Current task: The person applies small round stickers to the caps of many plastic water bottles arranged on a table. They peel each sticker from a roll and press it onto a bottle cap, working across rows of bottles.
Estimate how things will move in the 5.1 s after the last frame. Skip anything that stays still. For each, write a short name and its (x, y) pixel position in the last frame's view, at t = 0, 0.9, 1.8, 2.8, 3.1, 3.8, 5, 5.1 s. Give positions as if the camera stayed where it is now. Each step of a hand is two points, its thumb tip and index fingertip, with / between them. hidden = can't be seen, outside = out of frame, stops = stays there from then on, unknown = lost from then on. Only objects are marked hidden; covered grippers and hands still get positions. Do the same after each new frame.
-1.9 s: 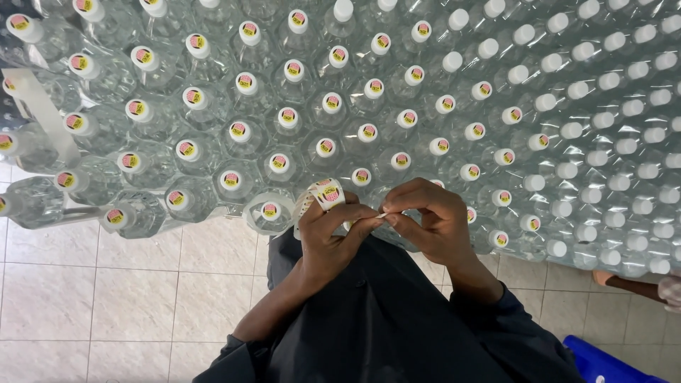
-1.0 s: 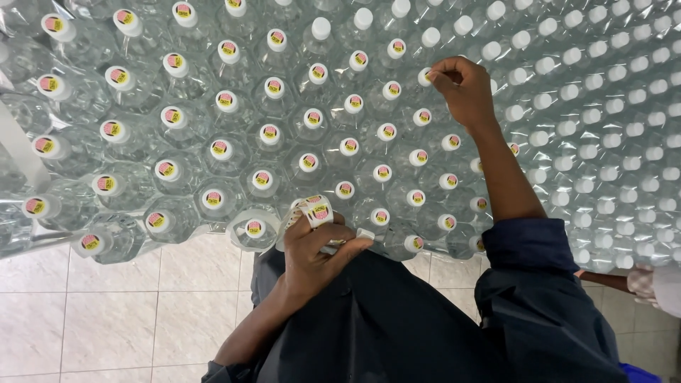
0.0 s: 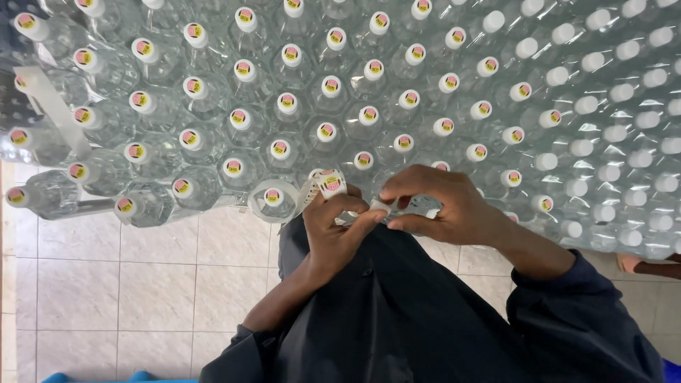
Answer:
strip of round stickers: (329, 185) (349, 190) (356, 190) (364, 186) (371, 183) stops
round pink and yellow sticker: hidden (406, 213) (532, 52) stops
round pink and yellow sticker: hidden hidden hidden hidden (448, 213) (464, 206) (561, 158) (556, 163)
left hand: (385, 211)/(369, 212) (399, 212)/(395, 207) (409, 228)/(391, 221) (423, 220)/(409, 218) (430, 233)/(411, 205) (429, 220)/(416, 211) (421, 227)/(407, 219) (423, 227)/(409, 218)
right hand: (391, 217)/(385, 189) (411, 212)/(406, 207) (533, 50)/(535, 52) (446, 220)/(441, 191) (435, 220)/(434, 210) (447, 211)/(447, 208) (556, 156)/(553, 160) (573, 164)/(576, 150)

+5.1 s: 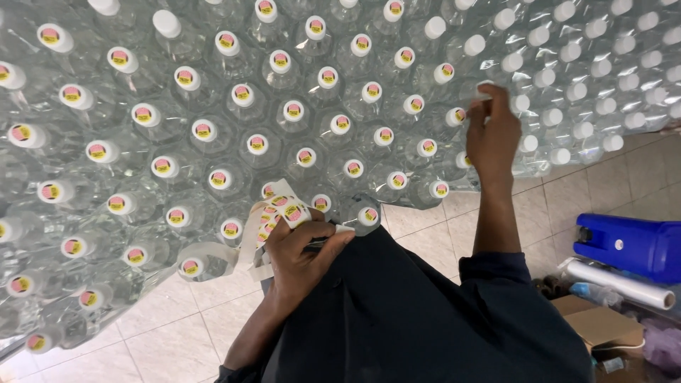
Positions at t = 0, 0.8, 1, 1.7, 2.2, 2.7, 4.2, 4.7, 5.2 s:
strip of round stickers: (287, 212) (264, 222) (254, 225) (251, 220) (247, 224) (253, 219) (236, 221) (269, 269) (260, 272)
round pink and yellow sticker: hidden (331, 221) (325, 226) (345, 104) outside outside outside stops
round pink and yellow sticker: hidden hidden hidden hidden hidden hidden (245, 184) (148, 32) (149, 32)
left hand: (352, 232)/(334, 229) (329, 233)/(322, 217) (319, 231)/(315, 223) (322, 229)/(305, 229) (314, 232)/(300, 238) (319, 230)/(306, 237) (299, 227)/(288, 235) (315, 325)/(302, 325) (305, 327)/(292, 328)
right hand: (481, 105)/(479, 90) (340, 224)/(332, 215) (330, 228)/(322, 220) (348, 112)/(346, 106) outside outside (270, 172)/(264, 161) (168, 19)/(175, 20) (164, 16)/outside

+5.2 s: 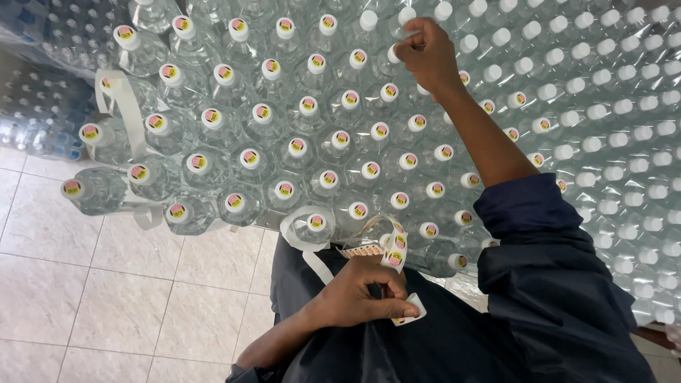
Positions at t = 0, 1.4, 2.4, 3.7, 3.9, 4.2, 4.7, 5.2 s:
strip of round stickers: (393, 250) (238, 307) (376, 238) (348, 200) (369, 199) (382, 205) (392, 212) (385, 210)
round pink and yellow sticker: hidden hidden hidden hidden hidden (427, 230) (504, 70) (490, 69)
left hand: (415, 313)/(397, 309) (285, 278)/(280, 281) (420, 279)/(404, 280) (390, 217)/(381, 225) (406, 229)/(391, 218) (423, 232)/(422, 222) (439, 248)/(426, 246) (435, 246)/(421, 244)
right hand: (395, 47)/(404, 35) (307, 292)/(295, 287) (369, 13)/(373, 17) (411, 206)/(400, 186) (421, 225)/(414, 216) (441, 231)/(436, 223) (509, 72)/(507, 72) (496, 66)/(495, 74)

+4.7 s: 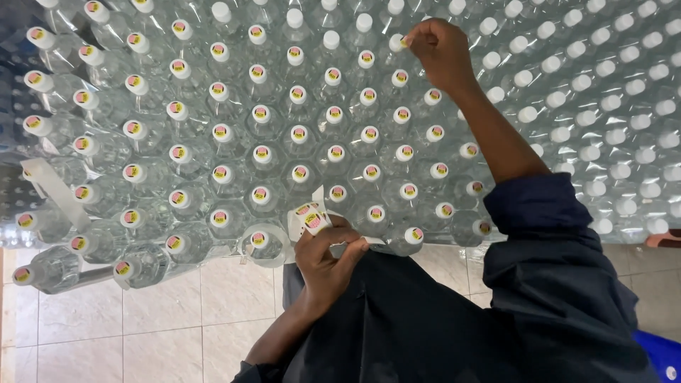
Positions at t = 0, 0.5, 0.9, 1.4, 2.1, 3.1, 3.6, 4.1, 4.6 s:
strip of round stickers: (312, 218) (305, 218) (307, 219) (312, 252) (279, 316) (205, 272) (216, 318) (296, 304) (381, 288)
left hand: (367, 240)/(358, 241) (361, 238)/(351, 240) (362, 239)/(353, 242) (368, 263)/(358, 268) (320, 326)/(315, 323) (239, 273)/(236, 268) (219, 333)/(230, 312) (286, 327)/(284, 291) (389, 280)/(407, 277)
right hand: (407, 43)/(407, 44) (404, 40)/(407, 47) (400, 39)/(405, 41) (410, 25)/(404, 27) (329, 257)/(325, 258) (319, 290)/(321, 289) (258, 329)/(262, 318) (311, 315)/(311, 307) (410, 338)/(411, 332)

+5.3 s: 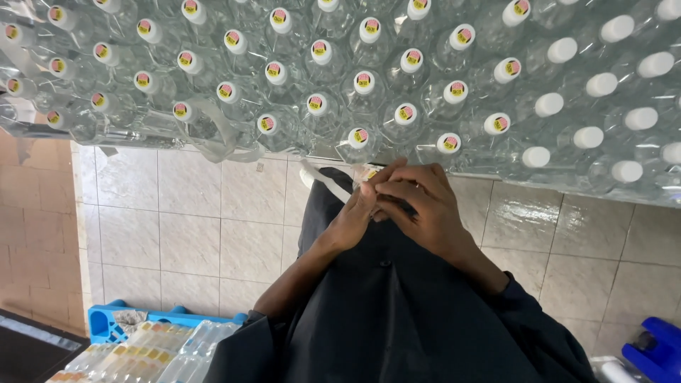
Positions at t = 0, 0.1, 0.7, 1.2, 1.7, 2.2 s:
strip of round stickers: (369, 176) (369, 178) (355, 171) (332, 159) (323, 168) (318, 163)
round pink and yellow sticker: hidden hidden (400, 190) (394, 158) (554, 98) (542, 103)
left hand: (362, 185)/(396, 164) (368, 186)/(397, 163) (398, 193)/(401, 184) (368, 196)/(373, 188) (344, 213)/(348, 208) (341, 209)/(345, 202)
right hand: (377, 201)/(378, 181) (382, 201)/(383, 191) (395, 200)/(400, 180) (413, 164)/(409, 155) (568, 97)/(561, 97) (552, 96)/(549, 100)

